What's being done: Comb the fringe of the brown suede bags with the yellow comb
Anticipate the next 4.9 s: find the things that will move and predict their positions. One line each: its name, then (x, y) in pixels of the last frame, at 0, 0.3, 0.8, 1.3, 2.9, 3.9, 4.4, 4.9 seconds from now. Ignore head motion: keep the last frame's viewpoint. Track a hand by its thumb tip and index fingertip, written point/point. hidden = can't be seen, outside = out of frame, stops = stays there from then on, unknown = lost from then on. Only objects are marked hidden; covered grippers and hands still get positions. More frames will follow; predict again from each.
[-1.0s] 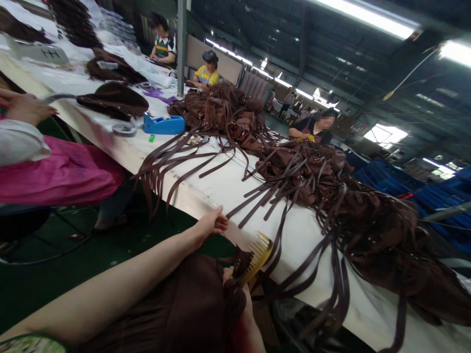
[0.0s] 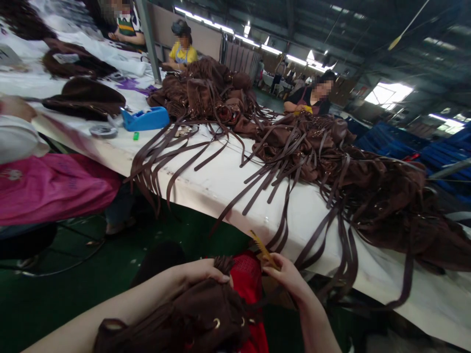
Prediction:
yellow wide-tooth comb: (263, 249) (228, 266) (219, 263) hidden (250, 253) (245, 248) (229, 266) (230, 272)
brown suede fringed bag: (188, 316) (190, 320) (188, 333) (196, 332) (187, 331) (187, 338) (190, 317) (189, 319)
left hand: (226, 282)/(231, 286) (228, 286)/(234, 286) (237, 295)/(240, 300) (236, 306)/(238, 314) (237, 296)/(244, 300) (241, 288)/(248, 291) (229, 250)/(231, 268) unknown
right hand: (263, 267)/(262, 260) (245, 278)/(238, 281) (230, 274)/(230, 279) unknown

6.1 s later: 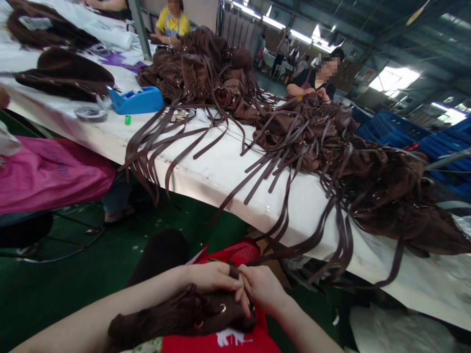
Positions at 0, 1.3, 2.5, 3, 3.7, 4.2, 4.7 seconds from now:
yellow wide-tooth comb: hidden (233, 258) (255, 223) (251, 223) (270, 248) (279, 254) (266, 258)
brown suede fringed bag: (193, 314) (191, 307) (235, 261) (230, 231) (241, 269) (240, 289) (239, 289)
left hand: (245, 283)/(233, 299) (239, 269)/(233, 284) (216, 224)/(221, 225) (222, 222)/(224, 222) (232, 241)/(234, 246) (240, 264)/(251, 257) (246, 240)/(260, 238)
right hand: (240, 275)/(243, 285) (246, 264)/(249, 270) (254, 237)/(250, 237) (247, 238)/(245, 234) (259, 279)/(254, 266) (267, 295)/(261, 288) (261, 306)/(247, 277)

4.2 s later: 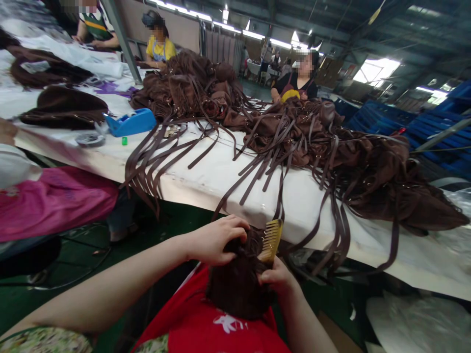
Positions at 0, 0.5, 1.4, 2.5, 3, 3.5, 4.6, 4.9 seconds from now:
yellow wide-tooth comb: (271, 242) (259, 248) (231, 231) hidden hidden (226, 222) (226, 247) (226, 246)
brown suede fringed bag: (238, 277) (237, 278) (194, 299) (190, 241) (254, 236) (223, 255) (210, 288) (212, 289)
left hand: (235, 255)/(245, 247) (240, 233)/(253, 230) (221, 290)/(214, 289) (249, 254)/(240, 253) (240, 243)/(237, 246) unknown
right hand: (262, 279)/(258, 276) (257, 290)/(244, 267) (231, 256)/(226, 262) unknown

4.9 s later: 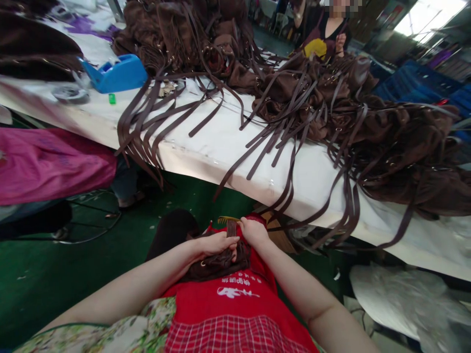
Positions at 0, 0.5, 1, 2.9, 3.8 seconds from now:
yellow wide-tooth comb: (230, 220) (248, 208) (222, 221) (232, 203) (222, 219)
left hand: (245, 237)/(234, 257) (236, 234)/(228, 248) (240, 236)/(232, 259) (227, 226)/(226, 234) (224, 227)/(215, 246)
right hand: (239, 223)/(242, 226) (254, 214)/(254, 225) (232, 225)/(236, 228) (238, 201)/(241, 204) (232, 222)/(235, 224)

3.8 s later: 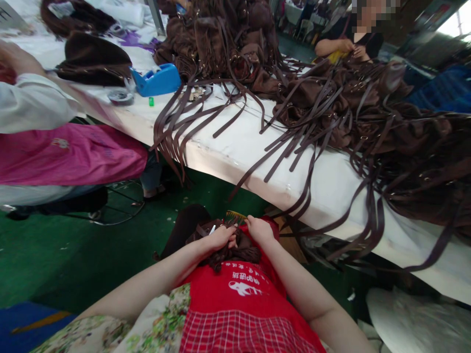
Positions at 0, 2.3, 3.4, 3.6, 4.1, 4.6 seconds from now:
yellow wide-tooth comb: (237, 217) (260, 209) (265, 219) (272, 222) (286, 217) (264, 227)
brown suede fringed bag: (228, 250) hidden (234, 234) (238, 240) (247, 247) (241, 241)
right hand: (246, 221)/(248, 223) (269, 215)/(264, 217) (265, 239)/(266, 240) (273, 242)/(273, 243) (286, 238)/(286, 239) (276, 237)/(271, 237)

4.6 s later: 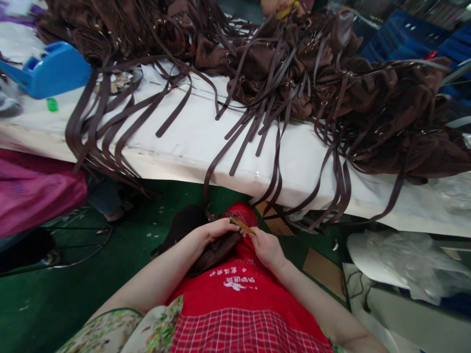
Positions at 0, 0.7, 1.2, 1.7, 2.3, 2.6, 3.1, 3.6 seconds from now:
yellow wide-tooth comb: (240, 225) (236, 221) (225, 229) (253, 216) (227, 237) (235, 222) (237, 221) (231, 224)
brown suede fringed bag: (215, 250) (193, 246) (188, 245) (188, 246) (183, 245) stops
left hand: (240, 230)/(242, 233) (241, 240)/(229, 256) (230, 243)/(221, 253) (234, 251)/(224, 263) (231, 258)/(221, 264) (231, 254)/(225, 258) (224, 252)/(226, 254) (223, 254)/(220, 261)
right hand: (253, 233)/(249, 233) (241, 220)/(244, 224) (238, 233)/(240, 237) (257, 222)/(261, 226) (237, 243)/(241, 245) (242, 229)/(247, 231) (244, 233)/(242, 235) (241, 229)/(244, 230)

